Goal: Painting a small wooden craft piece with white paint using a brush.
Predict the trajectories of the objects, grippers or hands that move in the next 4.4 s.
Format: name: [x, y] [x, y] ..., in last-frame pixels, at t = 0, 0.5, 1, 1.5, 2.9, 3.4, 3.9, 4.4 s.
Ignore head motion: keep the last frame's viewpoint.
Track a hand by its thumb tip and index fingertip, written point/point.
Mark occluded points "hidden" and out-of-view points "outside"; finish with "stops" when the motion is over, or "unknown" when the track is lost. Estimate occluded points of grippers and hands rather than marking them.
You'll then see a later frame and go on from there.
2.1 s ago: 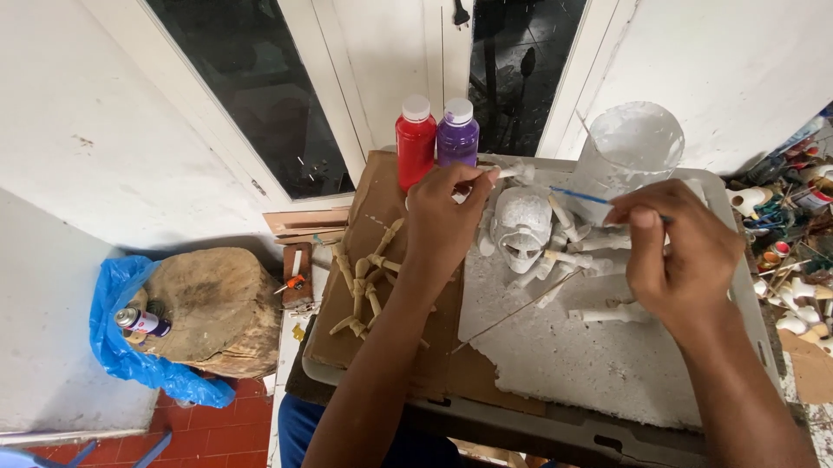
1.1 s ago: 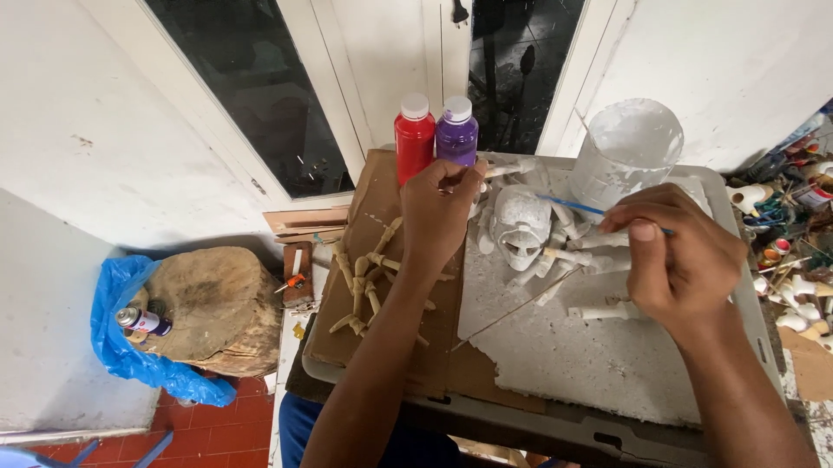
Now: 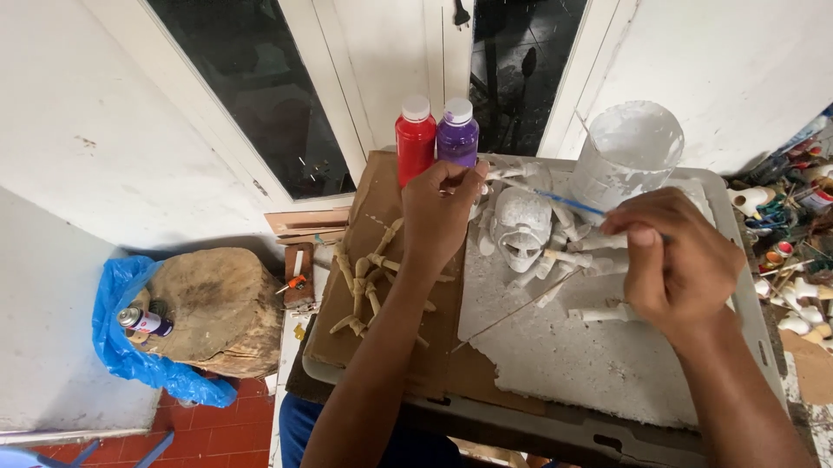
blue-handled paintbrush: [586, 207] [621, 205] [620, 203] [615, 206] [662, 194] [752, 174] [733, 186] [660, 199]
white-painted wooden limb piece: [510, 172] [517, 174] [528, 174] [534, 177] [550, 184] [609, 223] [607, 243] [607, 243]
tan wooden limb piece with bent tip: [388, 264] [388, 264] [388, 264] [388, 264] [388, 264] [388, 264] [388, 264] [452, 252]
left hand: [482, 167]/[480, 184] [490, 173]/[489, 176] [497, 177]/[494, 174] [494, 183]/[496, 173] [509, 187]/[512, 183] [567, 219]/[566, 211] [536, 188]/[534, 163] [522, 156]/[522, 143]
right hand: [640, 224]/[618, 225] [688, 215]/[666, 223] [680, 210]/[655, 220] [683, 213]/[660, 221] [752, 203]/[709, 202] outside/[823, 199] outside/[802, 204] [749, 223]/[713, 215]

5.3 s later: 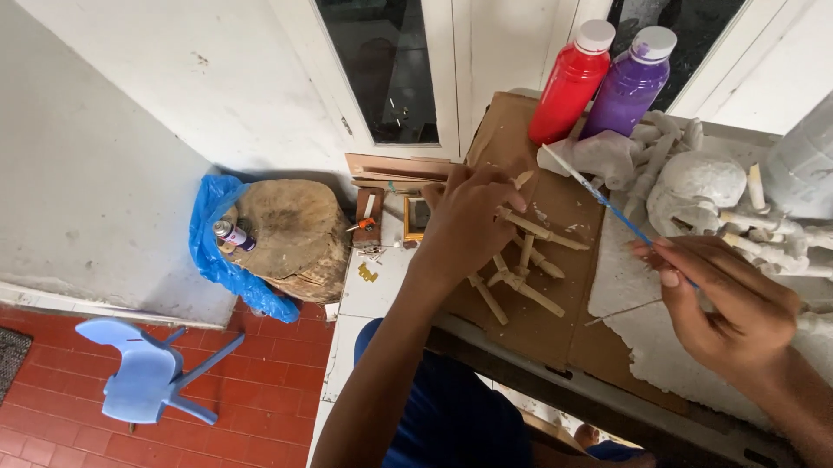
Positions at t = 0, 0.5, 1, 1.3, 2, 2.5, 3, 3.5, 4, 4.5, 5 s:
blue-handled paintbrush: [622, 218] [661, 195] [733, 165] [665, 164] [710, 146] [705, 143] [692, 146] [674, 152] [695, 144] [707, 157] [650, 175]
tan wooden limb piece with bent tip: [536, 229] [531, 188] [545, 172] [532, 167] [504, 152] [493, 170] [510, 169] [508, 155] [518, 157] [515, 161] [506, 165]
left hand: [501, 228]/[520, 216] [516, 195]/[519, 185] [544, 182]/[544, 161] [529, 188]/[529, 164] [497, 177]/[497, 149] [496, 176]/[496, 166] [498, 176]/[500, 159] [494, 176]/[495, 149] [493, 181]/[490, 162] [488, 172]/[488, 161] [479, 166]/[481, 163]
right hand: [667, 268]/[660, 245] [734, 263]/[716, 236] [787, 187]/[770, 197] [698, 155]/[685, 157] [780, 153]/[753, 146] [781, 142]/[750, 143] [750, 137]/[723, 135] [728, 134]/[700, 142] [754, 132]/[726, 141] [816, 170]/[781, 169] [742, 171]/[710, 179]

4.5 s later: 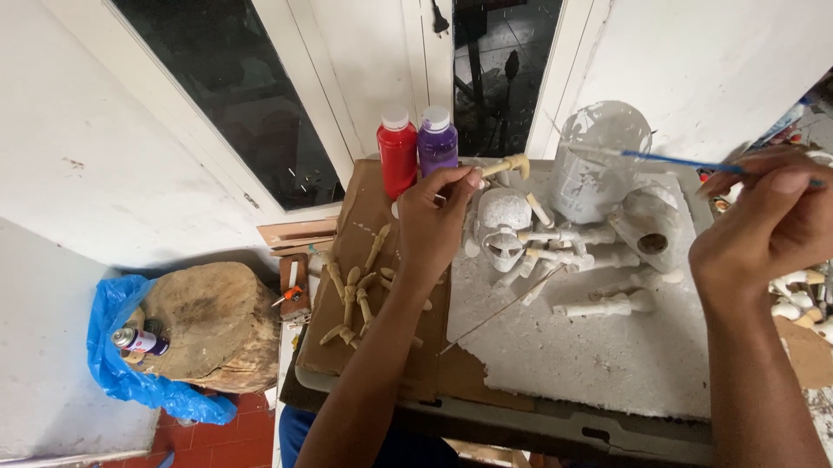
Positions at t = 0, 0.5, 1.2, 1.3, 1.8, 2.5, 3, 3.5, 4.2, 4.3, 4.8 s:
blue-handled paintbrush: [690, 162] [634, 181] [623, 186] [621, 172] [616, 187] [616, 176] [608, 176] [595, 194] [567, 216] [579, 212] [578, 212]
tan wooden limb piece with bent tip: [502, 166] [495, 171] [489, 165] [488, 164] [483, 162] [489, 153] [482, 159] [475, 178] [476, 196] stops
left hand: [477, 178]/[478, 167] [468, 172]/[472, 169] [459, 168]/[463, 167] [458, 168]/[462, 166] [453, 164]/[458, 164] [451, 161]/[458, 163] [448, 162]/[454, 164] [448, 160]/[452, 173] [466, 170]/[459, 179] stops
right hand: [794, 175]/[762, 175] [720, 175]/[692, 184] [691, 176]/[666, 188] [689, 180]/[663, 185] [684, 180]/[661, 186] [678, 186]/[648, 196] [673, 189]/[646, 193] [667, 193]/[644, 199] [613, 211]/[596, 218] [627, 207]/[605, 217] [629, 204]/[610, 216]

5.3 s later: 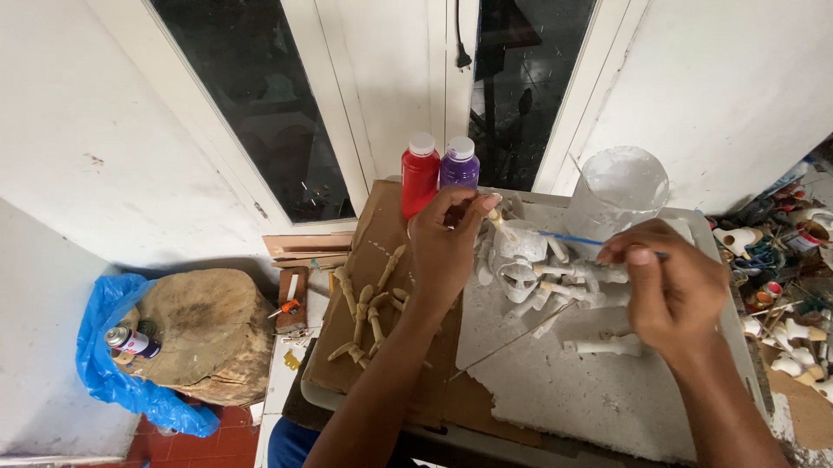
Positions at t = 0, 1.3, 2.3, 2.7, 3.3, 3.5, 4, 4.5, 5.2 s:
blue-handled paintbrush: [588, 242] [615, 244] [615, 240] [620, 220] [627, 225] [635, 215] [686, 200] [697, 192] [732, 191]
tan wooden limb piece with bent tip: [500, 224] [498, 221] [497, 211] [499, 194] [492, 188] [496, 188] [510, 192] [507, 204] [507, 210]
left hand: [491, 199]/[484, 204] [485, 195]/[481, 198] [476, 190]/[475, 197] [466, 187]/[471, 195] [455, 185]/[464, 191] [461, 188]/[467, 188] [474, 197]/[478, 186] stops
right hand: [643, 248]/[620, 256] [677, 244]/[651, 251] [683, 235]/[656, 240] [690, 236]/[665, 226] [698, 228]/[668, 224] [709, 229]/[681, 222] [738, 200]/[720, 197] [756, 198]/[734, 191] [819, 203]/[781, 204]

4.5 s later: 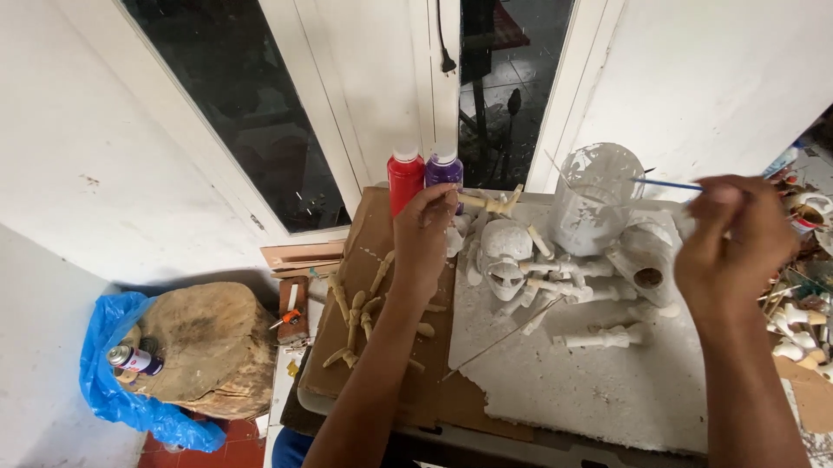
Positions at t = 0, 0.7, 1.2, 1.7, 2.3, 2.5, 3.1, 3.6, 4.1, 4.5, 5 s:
blue-handled paintbrush: [666, 185] [698, 182] [670, 200] [638, 209] [605, 220] [611, 214] [616, 206] [616, 221] [611, 211] [595, 227] [603, 216]
right hand: [720, 188]/[702, 182] [777, 190]/[746, 192] [746, 185]/[715, 192] [727, 213]/[692, 216] [678, 218]/[649, 220] [673, 220]/[646, 218] [679, 219]/[654, 216] [687, 223]/[658, 222] [675, 225]/[649, 220] [659, 228]/[635, 230] [672, 226]/[649, 225]

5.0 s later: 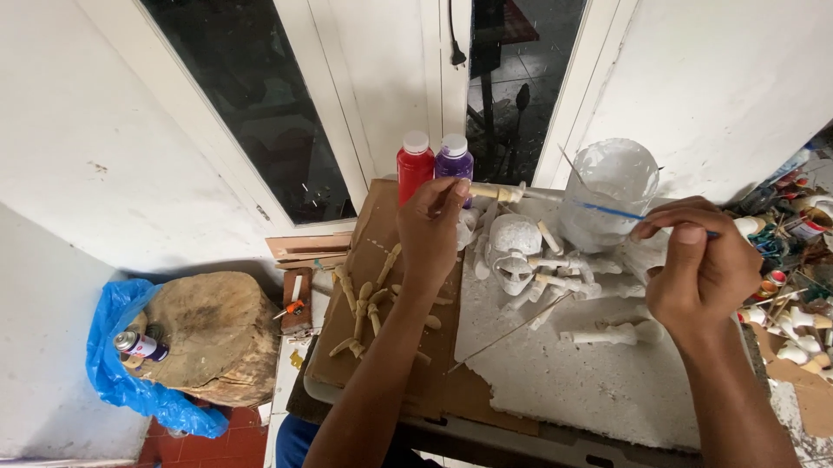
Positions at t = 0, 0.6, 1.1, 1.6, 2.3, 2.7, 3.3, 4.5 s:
blue-handled paintbrush: [617, 212] [635, 205] [638, 205] [638, 204] [625, 218] [621, 220] [636, 204] [637, 201]
right hand: [689, 224]/[664, 222] [707, 223]/[679, 216] [712, 227]/[682, 220] [716, 222]/[689, 218] [708, 222]/[675, 224] [704, 223]/[671, 225] [714, 226]/[683, 218] [716, 224]/[691, 216]

